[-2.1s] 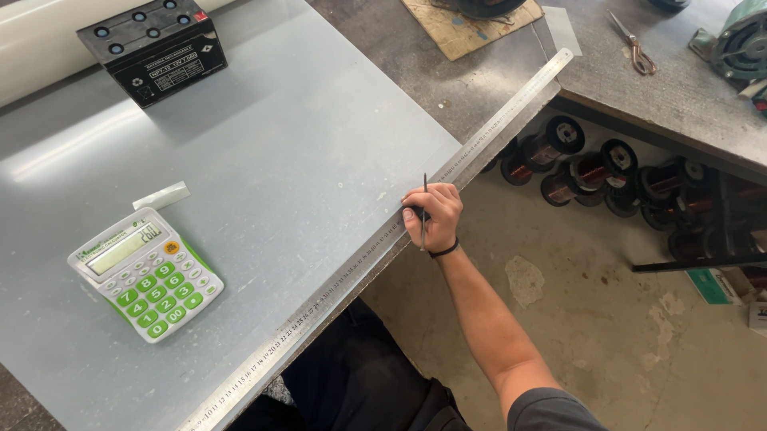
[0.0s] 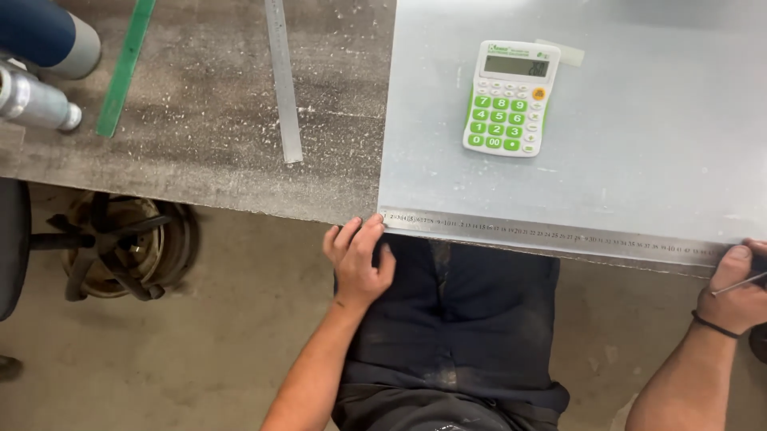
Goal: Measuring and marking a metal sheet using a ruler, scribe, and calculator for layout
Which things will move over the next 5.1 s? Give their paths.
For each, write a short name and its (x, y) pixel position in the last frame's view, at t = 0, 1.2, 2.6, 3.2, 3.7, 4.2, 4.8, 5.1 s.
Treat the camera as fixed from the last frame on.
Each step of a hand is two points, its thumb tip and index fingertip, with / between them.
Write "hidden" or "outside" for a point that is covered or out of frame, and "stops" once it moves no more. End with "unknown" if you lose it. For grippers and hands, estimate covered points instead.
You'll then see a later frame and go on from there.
long steel ruler: (563, 238) (601, 259) (568, 228) (576, 229) (580, 231) (575, 233) (580, 239) (598, 271)
thin metal scribe: (741, 283) (719, 228) (714, 219) (715, 222) (704, 229) (707, 230) (713, 226) (717, 224)
left hand: (384, 243)/(379, 228) (418, 164)/(424, 121) (398, 203)/(407, 150) (399, 206)/(406, 150) (397, 206)/(405, 151) (398, 206)/(405, 151) (401, 206)/(410, 155) (407, 201)/(428, 195)
right hand: (745, 251)/(746, 245) (682, 213)/(721, 187) (681, 208)/(717, 175) (687, 209)/(716, 177) (674, 212)/(707, 181) (681, 212)/(708, 182) (682, 220)/(706, 189) (698, 210)/(730, 186)

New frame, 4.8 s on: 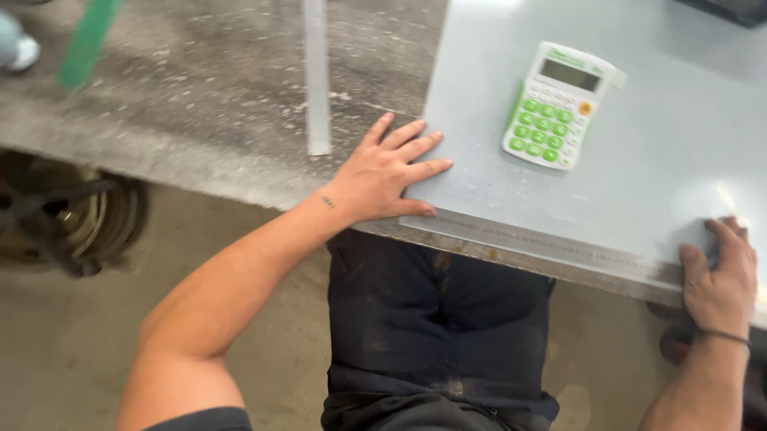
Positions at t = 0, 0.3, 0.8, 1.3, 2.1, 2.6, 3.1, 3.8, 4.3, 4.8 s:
long steel ruler: (581, 254) (592, 287) stops
thin metal scribe: (718, 258) (723, 257) (731, 255) (752, 269) (742, 273) (624, 262) (473, 248) (456, 246) (449, 246) (450, 245)
left hand: (436, 216)/(448, 162) (441, 210)/(464, 206) (439, 221)/(465, 213) (440, 218)/(471, 211) (447, 215)/(473, 210) (445, 217)/(466, 210) (447, 207)/(457, 207) (432, 208)/(450, 208) stops
right hand: (689, 249)/(712, 222) (706, 242)/(731, 221) (703, 232)/(723, 221) (739, 273)/(754, 246) (742, 275)/(747, 251) (554, 259)/(538, 257) (442, 227)/(457, 238) (428, 220)/(445, 237) stops

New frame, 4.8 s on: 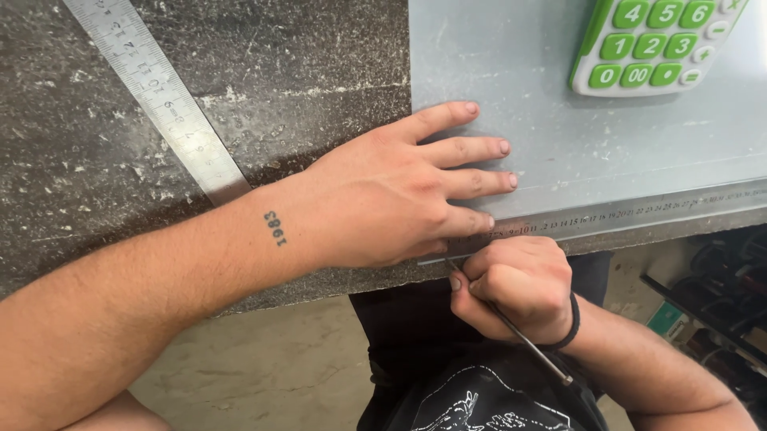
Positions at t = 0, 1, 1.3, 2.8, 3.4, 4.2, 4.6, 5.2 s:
thin metal scribe: (508, 322) (541, 316) (538, 312) (538, 318) (626, 223) outside outside (729, 110)
left hand: (462, 243)/(482, 228) (462, 240)/(485, 224) (461, 236)/(486, 223) (461, 242)/(488, 222) (451, 248)/(494, 220) (447, 246)/(491, 225) stops
right hand: (455, 273)/(486, 295) (488, 273)/(515, 292) (486, 271)/(510, 290) (486, 269)/(518, 293) (592, 237)/(604, 198) (726, 52)/outside (684, 77)/(742, 2) (674, 101)/(699, 44)

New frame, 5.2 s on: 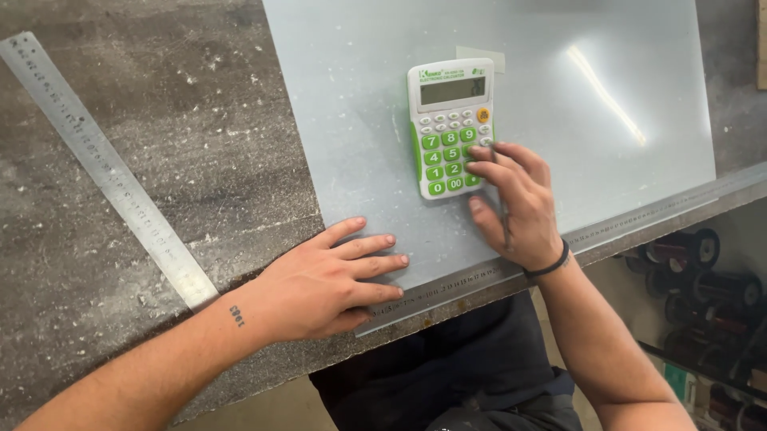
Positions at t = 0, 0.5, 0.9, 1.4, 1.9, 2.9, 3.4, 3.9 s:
thin metal scribe: (501, 198) (517, 206) (489, 206) (521, 215) (528, 221) (482, 327) (487, 338) (462, 351)
right hand: (474, 198)/(472, 169) (500, 202)/(489, 187) (465, 193)/(462, 186) (511, 196)/(497, 196) (517, 191)/(500, 196) (438, 309)/(455, 307) (442, 315)/(465, 323) (419, 321)/(444, 336)

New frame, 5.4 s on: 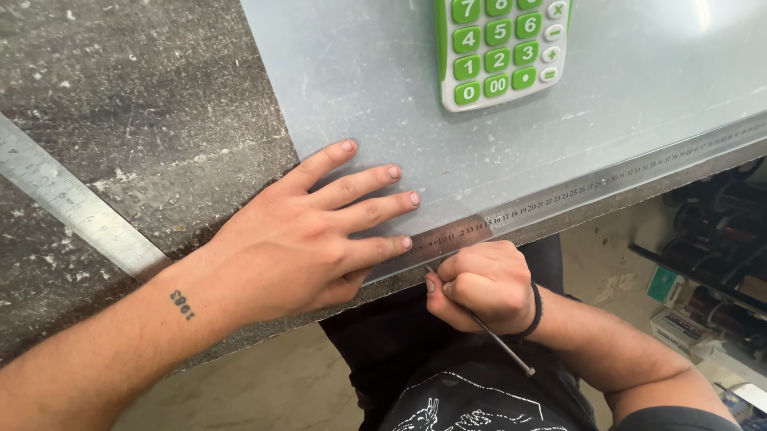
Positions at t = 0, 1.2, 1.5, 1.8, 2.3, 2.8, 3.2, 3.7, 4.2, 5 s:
thin metal scribe: (479, 321) (555, 297) (547, 261) (533, 247) (575, 252) (624, 259) (539, 270) (513, 293) stops
left hand: (367, 277)/(404, 245) (365, 286)/(409, 245) (365, 272)/(395, 266) (424, 299)/(421, 275) (431, 279)/(425, 267) (430, 270)/(419, 261) (435, 273)/(416, 256) (431, 278)/(416, 258) (429, 276)/(415, 255) (419, 275)/(415, 257)
right hand: (429, 277)/(462, 296) (472, 266)/(509, 278) (471, 242)/(504, 249) (474, 233)/(494, 237) (577, 191)/(594, 155) (563, 247)/(549, 220) (490, 262)/(500, 251) (460, 266)/(479, 274) (464, 269)/(483, 279) (462, 266)/(492, 278)

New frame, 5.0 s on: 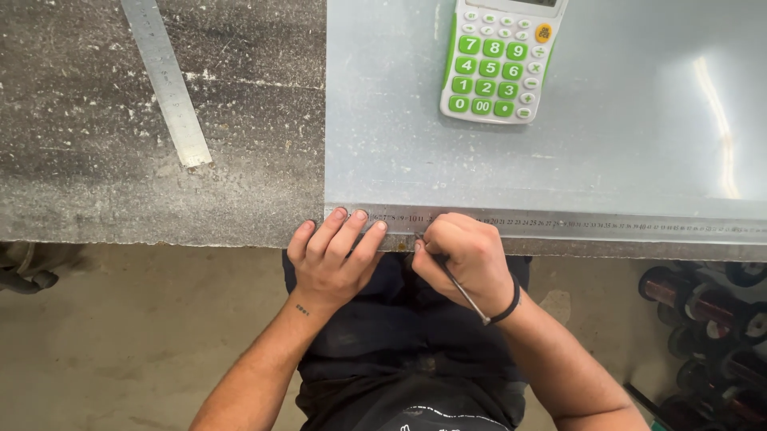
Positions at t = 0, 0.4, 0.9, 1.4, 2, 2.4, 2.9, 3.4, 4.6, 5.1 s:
thin metal scribe: (454, 280) (453, 279) (454, 276) (454, 274) (540, 185) (524, 175) (536, 231) (522, 219) (492, 265) (489, 266)
left hand: (382, 245)/(384, 225) (382, 247)/(383, 225) (388, 253)/(382, 227) (386, 253)/(382, 228) (387, 247)/(383, 229) (388, 249)/(382, 228) (389, 250)/(384, 228) (407, 265)/(393, 226) (415, 253)/(424, 233) (415, 252)/(425, 232)
right hand: (418, 240)/(440, 257) (418, 244)/(438, 257) (417, 244)/(436, 256) (419, 246)/(439, 257) (505, 183)/(539, 140) (488, 182)/(515, 137) (487, 218)/(489, 211) (464, 216)/(488, 218) (446, 233)/(467, 251) (445, 232)/(465, 252)

